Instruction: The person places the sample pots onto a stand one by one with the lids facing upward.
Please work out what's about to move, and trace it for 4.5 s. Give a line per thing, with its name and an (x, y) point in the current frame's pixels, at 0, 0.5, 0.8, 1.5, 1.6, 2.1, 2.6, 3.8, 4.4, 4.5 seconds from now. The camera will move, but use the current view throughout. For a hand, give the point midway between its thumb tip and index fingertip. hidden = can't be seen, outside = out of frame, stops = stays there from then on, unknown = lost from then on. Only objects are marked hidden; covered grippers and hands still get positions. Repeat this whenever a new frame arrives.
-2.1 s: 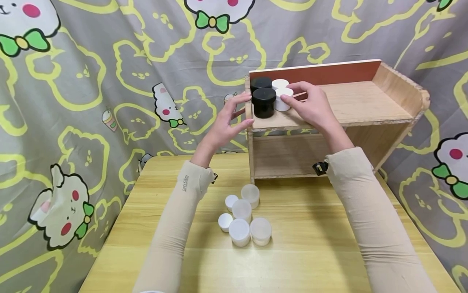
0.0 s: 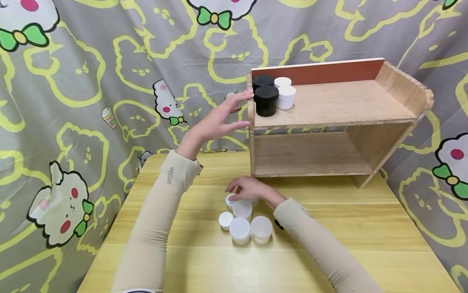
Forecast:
small white pot: (231, 201) (233, 202) (233, 202) (234, 203) (233, 204) (232, 198) (234, 192) (261, 169) (285, 142) (289, 137)
right hand: (228, 197) (234, 199) (233, 201) (233, 204) (232, 204) (231, 198) (232, 191) (260, 168) (287, 139) (291, 134)

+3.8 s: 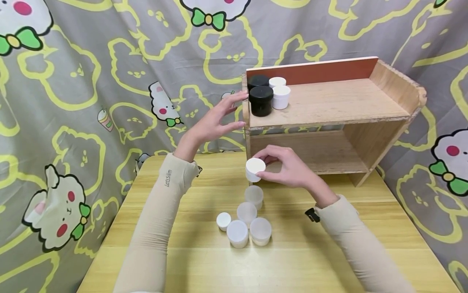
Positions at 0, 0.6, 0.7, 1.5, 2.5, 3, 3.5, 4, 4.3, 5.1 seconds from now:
small white pot: (255, 169) (277, 141) (281, 137) (304, 87) (300, 81) (297, 84) stops
right hand: (256, 168) (282, 139) (286, 134) (308, 82) (303, 72) (300, 74) (298, 76) (299, 76) (300, 76) (311, 79)

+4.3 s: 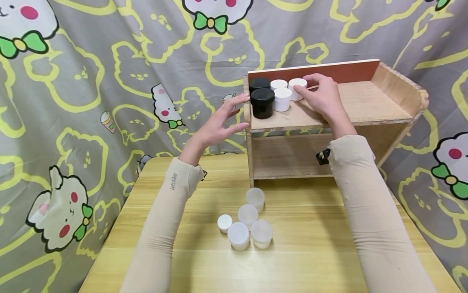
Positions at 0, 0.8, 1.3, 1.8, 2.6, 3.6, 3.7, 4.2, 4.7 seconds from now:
small white pot: (224, 223) (224, 223) (224, 223) (224, 223) (224, 223) (225, 221) (224, 219) (225, 210) (234, 194)
right hand: (301, 78) (312, 82) (263, 151) (238, 192) (225, 218) (223, 221) (223, 219) (224, 210) (233, 193)

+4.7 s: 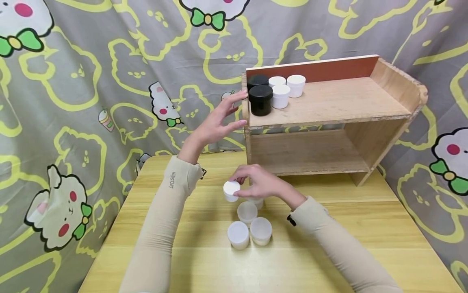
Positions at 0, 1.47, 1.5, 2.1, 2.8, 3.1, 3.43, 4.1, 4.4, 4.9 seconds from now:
small white pot: (232, 191) (270, 142) (272, 139) (303, 105) (308, 95) (304, 95) (302, 95) stops
right hand: (232, 191) (275, 139) (277, 137) (311, 100) (312, 89) (308, 90) stops

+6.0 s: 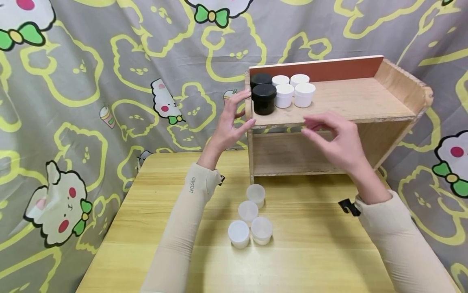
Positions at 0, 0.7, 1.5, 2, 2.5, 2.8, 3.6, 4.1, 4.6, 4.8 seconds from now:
translucent plastic pot: (261, 230) (261, 230) (261, 230) (261, 231) (264, 226) (266, 218) (277, 194) (289, 173) (306, 148) (317, 134)
right hand: (305, 126) (268, 198) (262, 232) (260, 232) (262, 226) (264, 217) (274, 189) (287, 166) (308, 139) (319, 124)

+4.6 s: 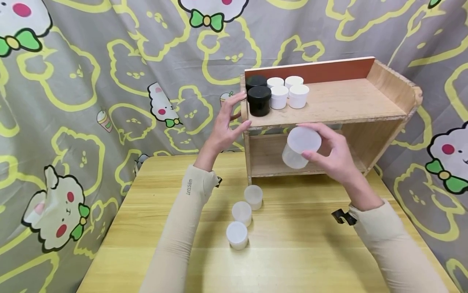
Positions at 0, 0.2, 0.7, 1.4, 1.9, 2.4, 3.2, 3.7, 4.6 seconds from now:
translucent plastic pot: (301, 147) (311, 134) (326, 106) (333, 78) (328, 69) (323, 73) (318, 79) stops
right hand: (302, 139) (313, 124) (329, 94) (337, 64) (331, 55) (326, 61) (321, 66) stops

